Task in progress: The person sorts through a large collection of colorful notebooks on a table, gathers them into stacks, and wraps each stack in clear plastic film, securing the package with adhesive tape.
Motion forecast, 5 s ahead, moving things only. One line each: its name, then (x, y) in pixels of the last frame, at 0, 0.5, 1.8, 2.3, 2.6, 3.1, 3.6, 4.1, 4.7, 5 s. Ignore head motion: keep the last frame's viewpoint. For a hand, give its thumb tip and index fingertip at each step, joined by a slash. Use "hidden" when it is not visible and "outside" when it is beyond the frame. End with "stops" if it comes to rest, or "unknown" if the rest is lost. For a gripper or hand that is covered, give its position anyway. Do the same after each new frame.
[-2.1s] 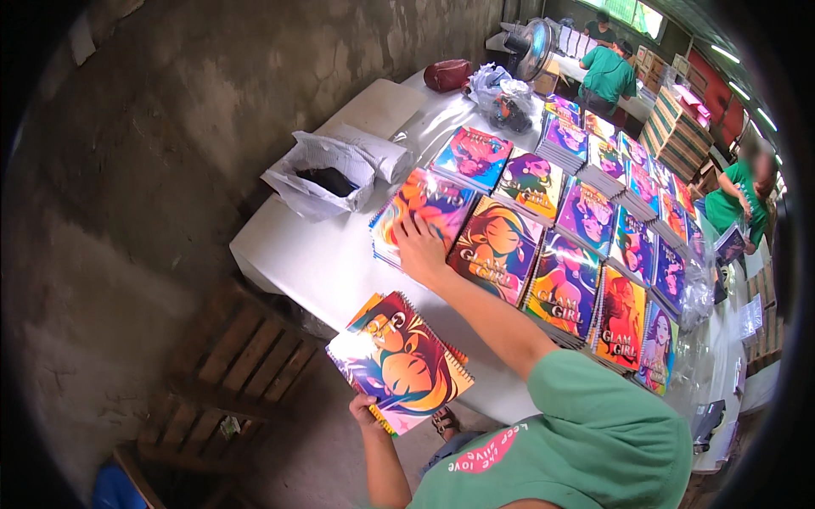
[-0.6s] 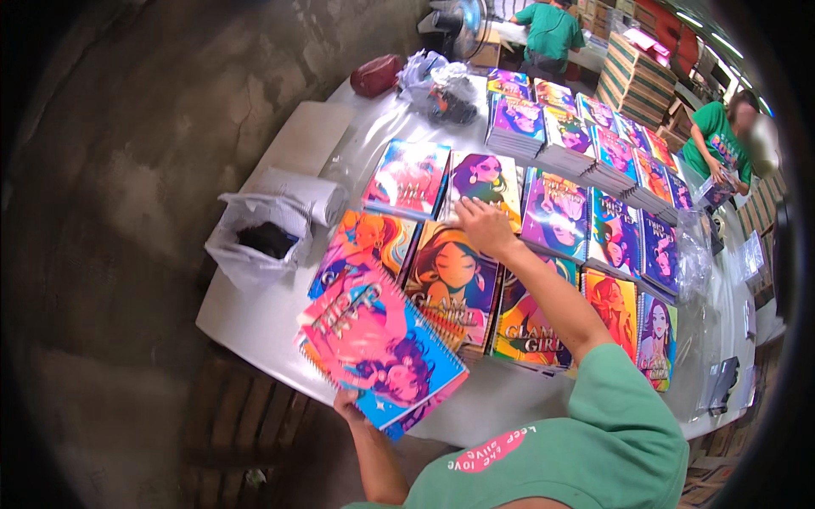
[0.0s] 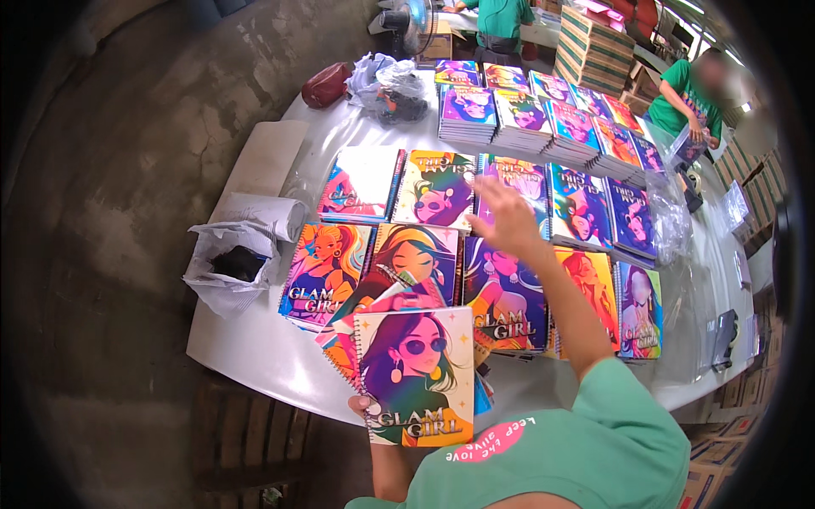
stack of colorful spiral notebooks: (407, 369) (423, 347) (598, 369) (620, 381) (642, 354) (725, 348) (702, 334) (701, 344) (695, 344) (687, 344)
white Glam Girl notebook: (415, 375) (431, 352) hidden hidden hidden hidden hidden hidden hidden hidden
dark purple Glam Girl notebook: (632, 219) (632, 219) (644, 224) (727, 297) (692, 348) (743, 337) hidden hidden hidden hidden
left hand: (357, 386)/(382, 346) (375, 382)/(397, 336) (584, 397)/(584, 360) (600, 405)/(600, 364) (630, 377)/(636, 347) (704, 335)/(703, 334) (700, 356)/(682, 321) (698, 358)/(691, 321) (690, 369)/(676, 325) (677, 365)/(668, 331)
right hand: (465, 234)/(469, 200) (522, 254)/(512, 220) (623, 242)/(619, 222) (699, 312)/(705, 297) (696, 375)/(696, 368) (737, 363)/(747, 339) (704, 353)/(709, 313) (701, 357)/(706, 322) (700, 353)/(704, 321) (696, 345)/(696, 326)

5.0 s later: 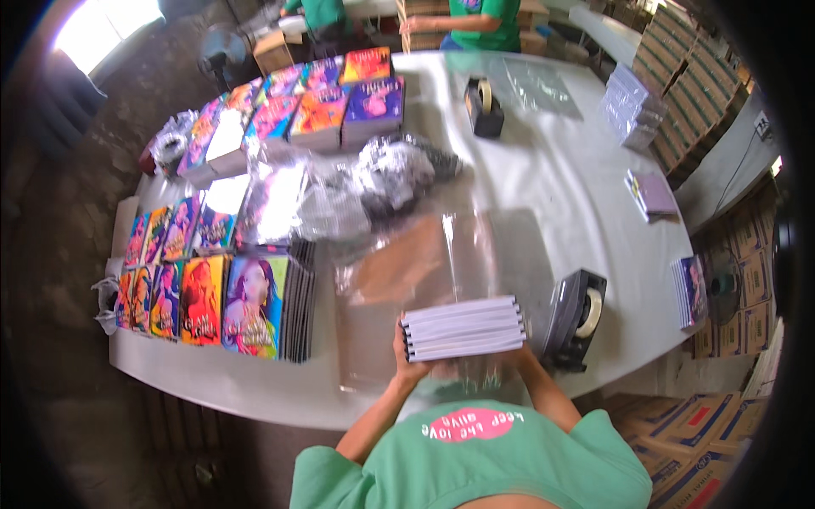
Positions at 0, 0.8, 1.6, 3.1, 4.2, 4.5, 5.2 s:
stack of colorful spiral notebooks: (463, 330) (454, 294) (447, 285) (446, 287) (455, 296) (449, 291) (448, 290)
clear plastic wrapping sheet: (439, 295) (439, 295) (430, 298) (425, 304) (435, 315) (435, 315) (443, 308)
left hand: (446, 360)/(414, 314) (398, 325)/(369, 308) (378, 311)/(356, 284) (470, 323)/(430, 253) (435, 270)/(442, 244) (434, 338)/(446, 291) (436, 333)/(445, 289)
right hand: (481, 332)/(486, 301) (462, 290)/(469, 286) (453, 286)/(459, 280) (444, 278)/(492, 251) (454, 305)/(497, 272) (498, 298)/(537, 290) (534, 327)/(549, 317)

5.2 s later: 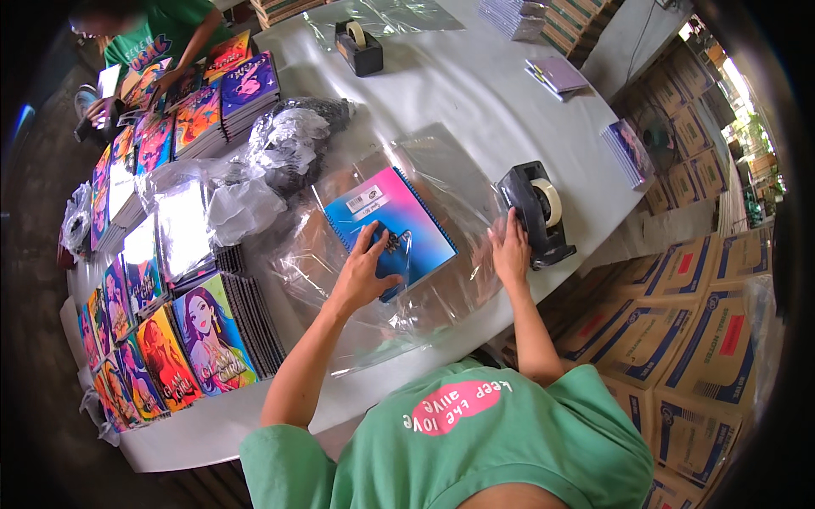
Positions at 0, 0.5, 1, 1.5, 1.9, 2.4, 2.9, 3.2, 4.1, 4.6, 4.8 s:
left hand: (397, 281)/(384, 233) (397, 281)/(387, 231) (401, 278)/(391, 229) (400, 279)/(390, 229) (398, 277)/(391, 227) (394, 277)/(416, 211) (396, 280)/(397, 214) (398, 281)/(400, 217) (421, 273)/(372, 209) (357, 359)/(361, 327) (364, 250)/(352, 233)
right hand: (490, 235)/(500, 220) (485, 231)/(499, 214) (481, 223)/(495, 216) (483, 205)/(496, 197) (504, 203)/(508, 191) (407, 259)/(406, 253) (483, 217)/(488, 192) (381, 172)/(391, 129) (405, 235)/(399, 227) (394, 248)/(335, 218) (394, 254)/(329, 220)

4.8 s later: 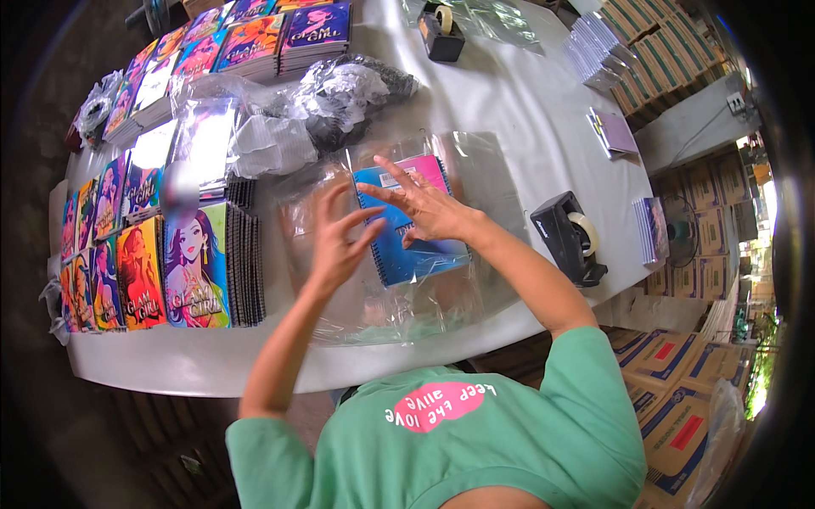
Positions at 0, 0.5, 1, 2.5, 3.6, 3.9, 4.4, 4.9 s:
stack of colorful spiral notebooks: (410, 220) (407, 222) (406, 216) (412, 219) (434, 266) (429, 267) stops
clear plastic wrapping sheet: (407, 242) (410, 243) (413, 238) (411, 239) (427, 273) (425, 275) (422, 267) (423, 266)
black tape dispenser: (569, 238) (569, 238) (570, 242) (553, 246) stops
left hand: (384, 230)/(378, 208) (395, 239)/(386, 193) (392, 235)/(382, 189) (406, 236)/(381, 182) (440, 324)/(305, 214) (413, 316)/(308, 214) (409, 346)/(334, 237) (429, 335)/(332, 226)
right hand: (410, 243)/(361, 187) (486, 364)/(481, 342) (573, 285)/(592, 269) (436, 215)/(460, 162) (501, 299)/(489, 184) (479, 289)/(479, 178) (459, 308)/(472, 205) (449, 292)/(481, 190)

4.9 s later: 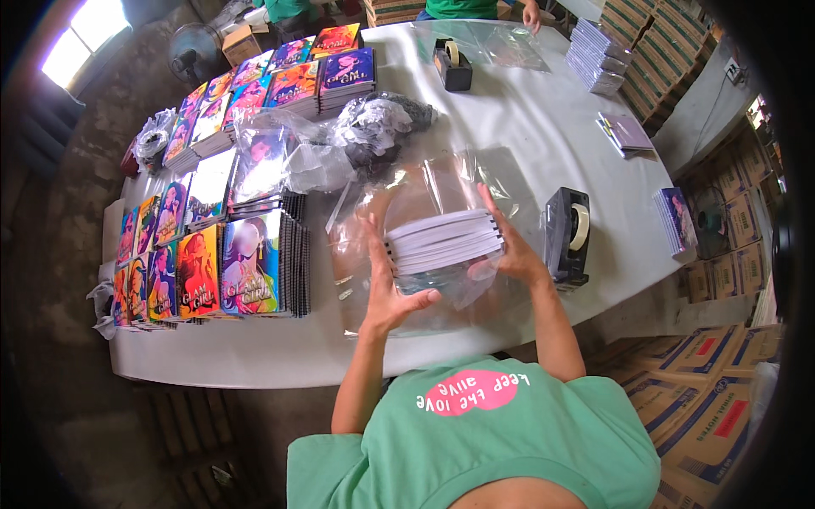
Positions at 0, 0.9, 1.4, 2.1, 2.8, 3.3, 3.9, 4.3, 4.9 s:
left hand: (444, 301)/(363, 218) (438, 295)/(382, 217) (460, 299)/(366, 192) (407, 296)/(433, 253) (409, 295)/(455, 249) (408, 301)/(458, 254) (406, 305)/(464, 270) (403, 304)/(460, 271) (408, 291)/(462, 264)
right hand: (468, 276)/(486, 186) (462, 287)/(481, 198) (467, 294)/(490, 186) (480, 288)/(472, 232) (581, 261)/(598, 258) (582, 289)/(577, 288) (436, 246)/(428, 174) (443, 247)/(427, 168) (497, 242)/(482, 154)

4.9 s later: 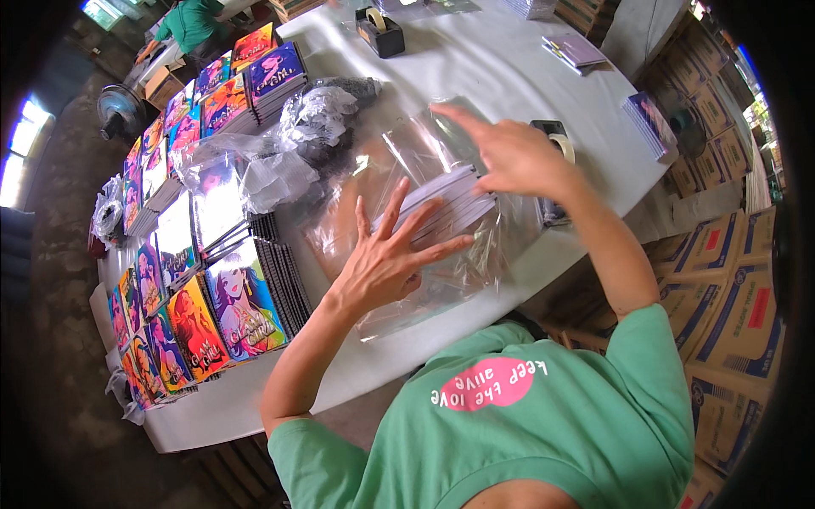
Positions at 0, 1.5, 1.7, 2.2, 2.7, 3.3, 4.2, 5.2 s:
clear plastic wrapping sheet: (433, 223) (424, 201) (429, 207) (426, 211) (433, 215) (435, 221) (437, 220) (452, 215)
left hand: (412, 276)/(461, 233) (417, 202)/(383, 169) (422, 208)/(346, 149) (420, 213)/(391, 179) (433, 236)/(424, 198) (428, 245)/(452, 241) (436, 246)/(440, 241) (421, 284)/(353, 199)
right hand: (490, 198)/(446, 109) (443, 185)/(431, 163) (443, 185)/(439, 181) (441, 199)/(441, 188) (445, 203)/(443, 200) (581, 197)/(576, 205) (490, 225)/(472, 246) (489, 246)/(455, 224)

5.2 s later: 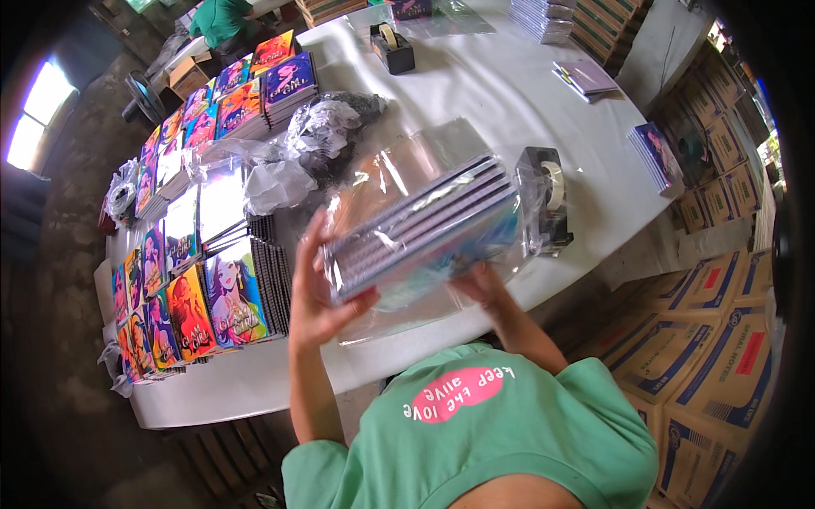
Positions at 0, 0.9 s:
stack of colorful spiral notebooks: (424, 232) (399, 201)
clear plastic wrapping sheet: (429, 234) (402, 203)
left hand: (382, 297)/(326, 215) (328, 203)/(318, 182)
right hand: (464, 267)/(435, 243) (451, 107)/(450, 91)

